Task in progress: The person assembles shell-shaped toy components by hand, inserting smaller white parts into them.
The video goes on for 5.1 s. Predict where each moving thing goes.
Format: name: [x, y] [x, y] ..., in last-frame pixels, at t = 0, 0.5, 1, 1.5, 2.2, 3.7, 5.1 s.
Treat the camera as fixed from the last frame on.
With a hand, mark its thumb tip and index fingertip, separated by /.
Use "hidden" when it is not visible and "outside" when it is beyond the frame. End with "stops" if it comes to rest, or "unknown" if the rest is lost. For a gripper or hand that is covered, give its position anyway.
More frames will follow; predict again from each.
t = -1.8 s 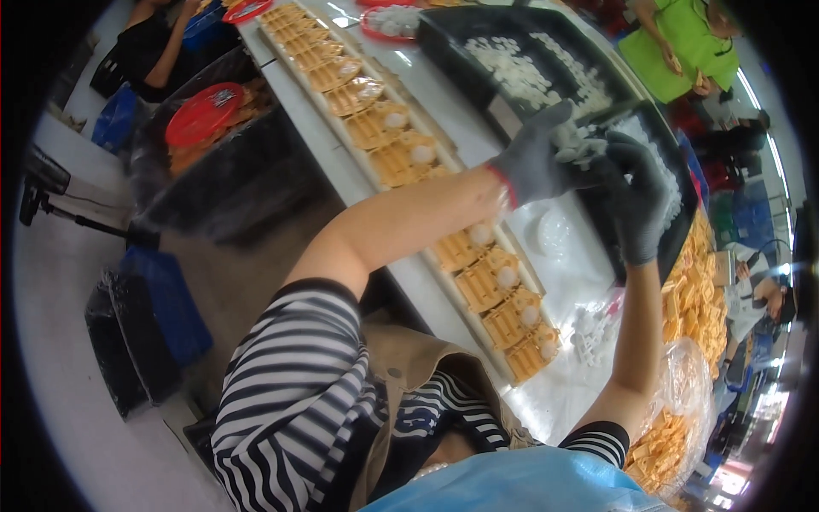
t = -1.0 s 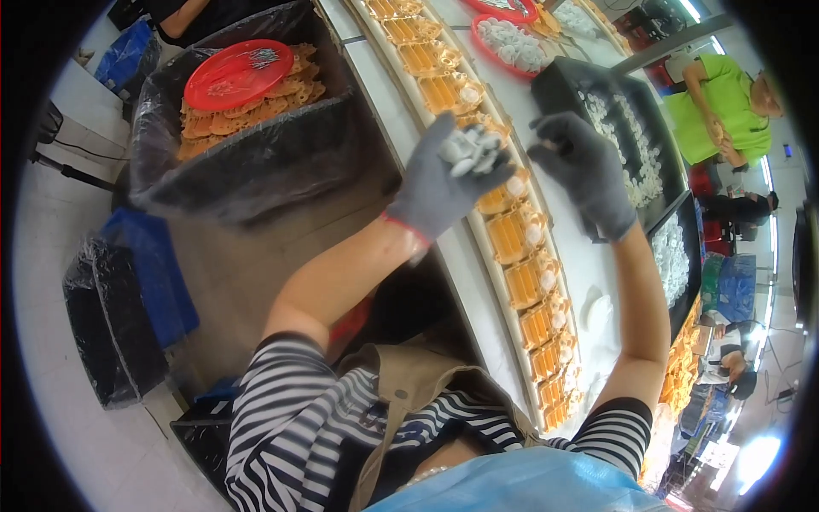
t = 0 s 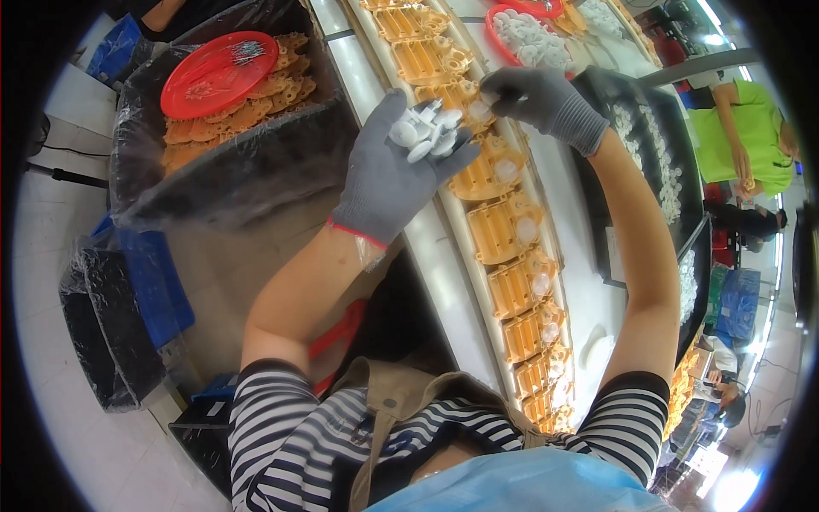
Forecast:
handful of white plastic gears: [427, 131] [436, 134] [482, 205] [474, 205] [454, 187] [509, 273] [490, 259]
white plastic gear: hidden hidden hidden [527, 197] [512, 163] stops
left hand: [391, 94]/[435, 98] [404, 98]/[446, 98] [478, 172]/[508, 175] [488, 188]/[493, 174] [427, 147]/[470, 160] [500, 232]/[528, 234] [474, 218]/[509, 225]
right hand: [495, 107]/[489, 91] [500, 112]/[495, 89] [526, 213]/[536, 202] [536, 211]/[552, 201] [525, 163]/[520, 152] [540, 270]/[536, 249] [540, 228]/[540, 190]

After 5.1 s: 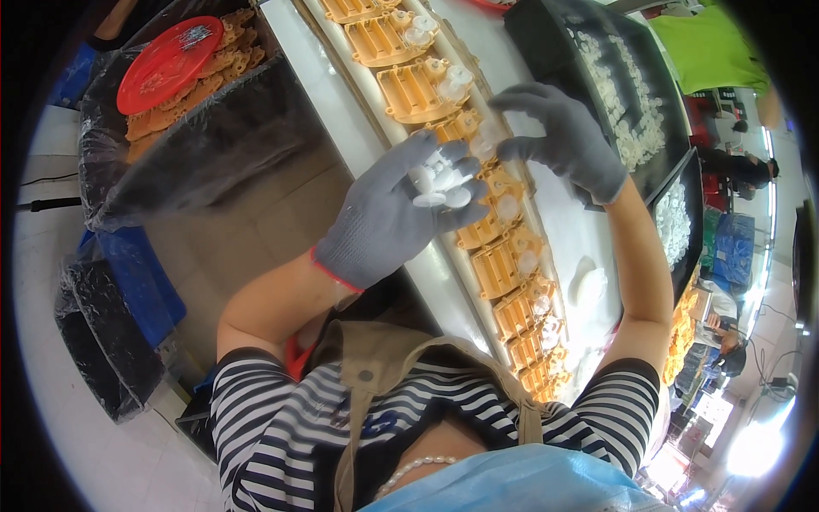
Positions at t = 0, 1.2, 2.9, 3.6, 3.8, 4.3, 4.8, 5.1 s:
handful of white plastic gears: [440, 180] [461, 243] [500, 266] [489, 298] [486, 297] [486, 295] [503, 307] [517, 335]
white plastic gear: hidden hidden hidden [558, 246] [541, 241] [528, 239] [535, 248] [535, 248]
left hand: [413, 137]/[459, 143] [450, 193]/[490, 215] [488, 231]/[531, 240] [485, 260]/[521, 269] [479, 259]/[514, 266] [478, 258]/[514, 264] [500, 272]/[534, 278] [531, 355]/[541, 314]
right hand: [499, 146]/[494, 107] [522, 197]/[512, 172] [534, 279]/[524, 263] [565, 254]/[566, 236] [551, 247]/[547, 228] [539, 246]/[535, 229] [540, 294]/[539, 275] [540, 334]/[545, 327]

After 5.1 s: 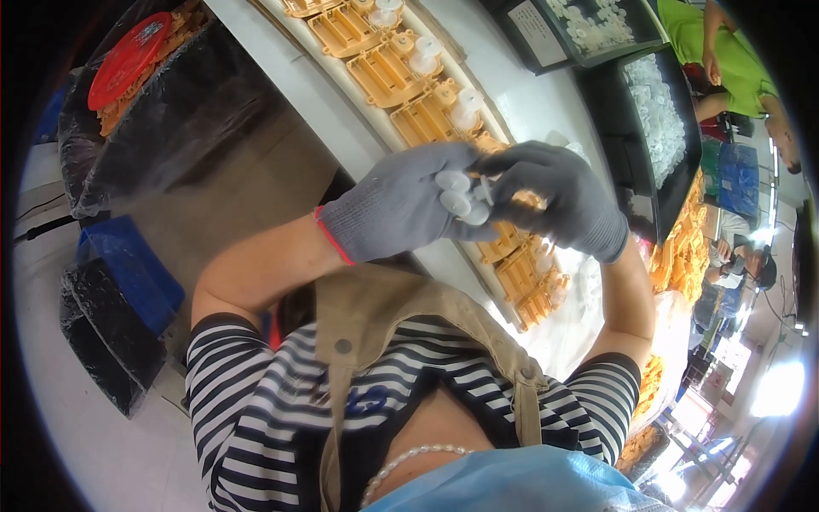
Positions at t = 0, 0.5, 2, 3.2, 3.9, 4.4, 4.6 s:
handful of white plastic gears: [462, 196] [460, 218] [461, 213] [510, 259] [500, 260] stops
white plastic gear: [485, 188] [523, 164] [507, 156] stops
white plastic gear: hidden hidden hidden [546, 203] [530, 209] stops
left hand: [481, 215]/[492, 174] [469, 177]/[494, 187] [458, 160]/[491, 176] [534, 279]/[535, 218] unknown
right hand: [500, 202]/[501, 188] [534, 181]/[524, 147] [517, 164]/[507, 137] [548, 215]/[558, 193] [540, 211]/[533, 194] stops

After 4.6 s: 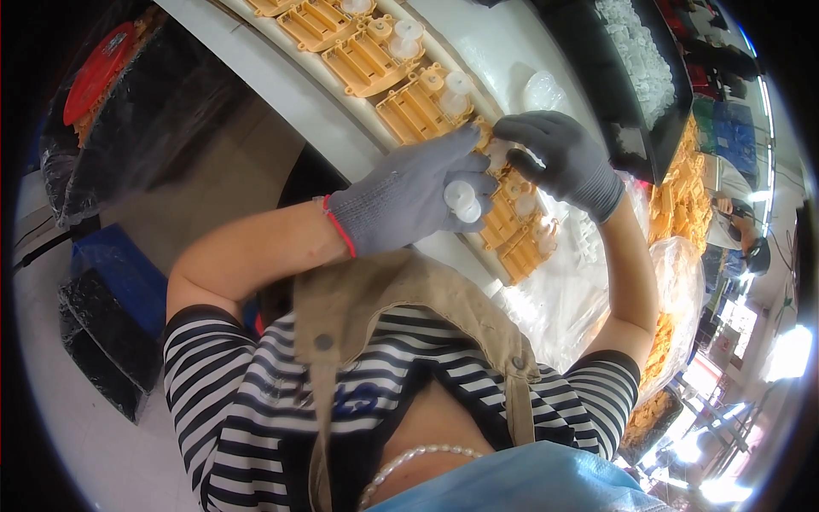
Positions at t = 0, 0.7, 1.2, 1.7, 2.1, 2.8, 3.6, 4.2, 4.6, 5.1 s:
white plastic gear: hidden hidden hidden hidden hidden [556, 189] [527, 191] stops
white plastic gear: hidden hidden hidden hidden hidden [483, 220] [480, 230] [501, 234] [542, 263] [548, 235]
left hand: [484, 147]/[484, 163] [477, 139]/[487, 161] [479, 145]/[486, 165] [476, 145]/[484, 165] [471, 141]/[490, 159] [502, 182]/[525, 200] [499, 216]/[505, 220] [526, 246]/[519, 216] [547, 267]/[552, 230] [503, 308]/[517, 293]
right hand: [518, 150]/[502, 128] [515, 147]/[501, 124] [513, 145]/[503, 124] [514, 147]/[502, 121] [519, 143]/[521, 106] [562, 198]/[566, 173] [537, 193]/[532, 175] [520, 251]/[525, 234] [549, 271]/[557, 268] [563, 233]/[564, 227]

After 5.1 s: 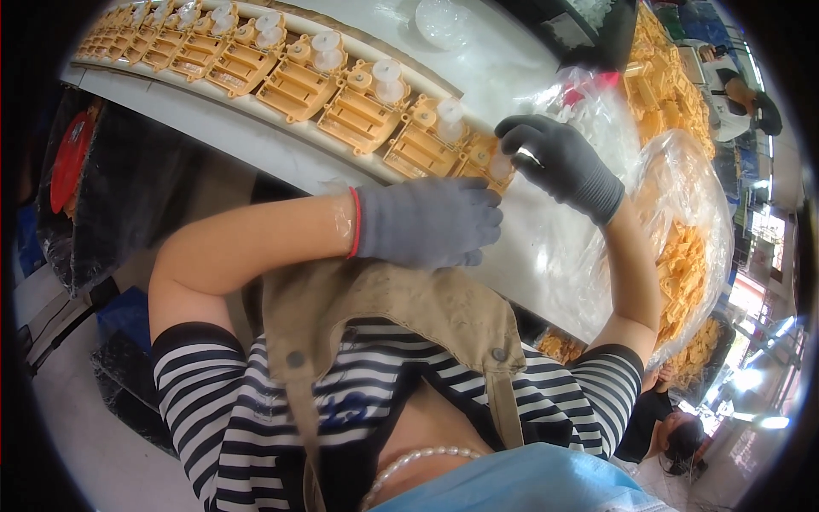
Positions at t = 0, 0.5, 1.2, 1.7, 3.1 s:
left hand: [473, 255]/[485, 234] [468, 252]/[486, 230] [467, 253]/[487, 233] [380, 163]/[412, 122] outside
right hand: [521, 153]/[518, 143] [517, 157]/[508, 144] [519, 145]/[508, 129] outside outside

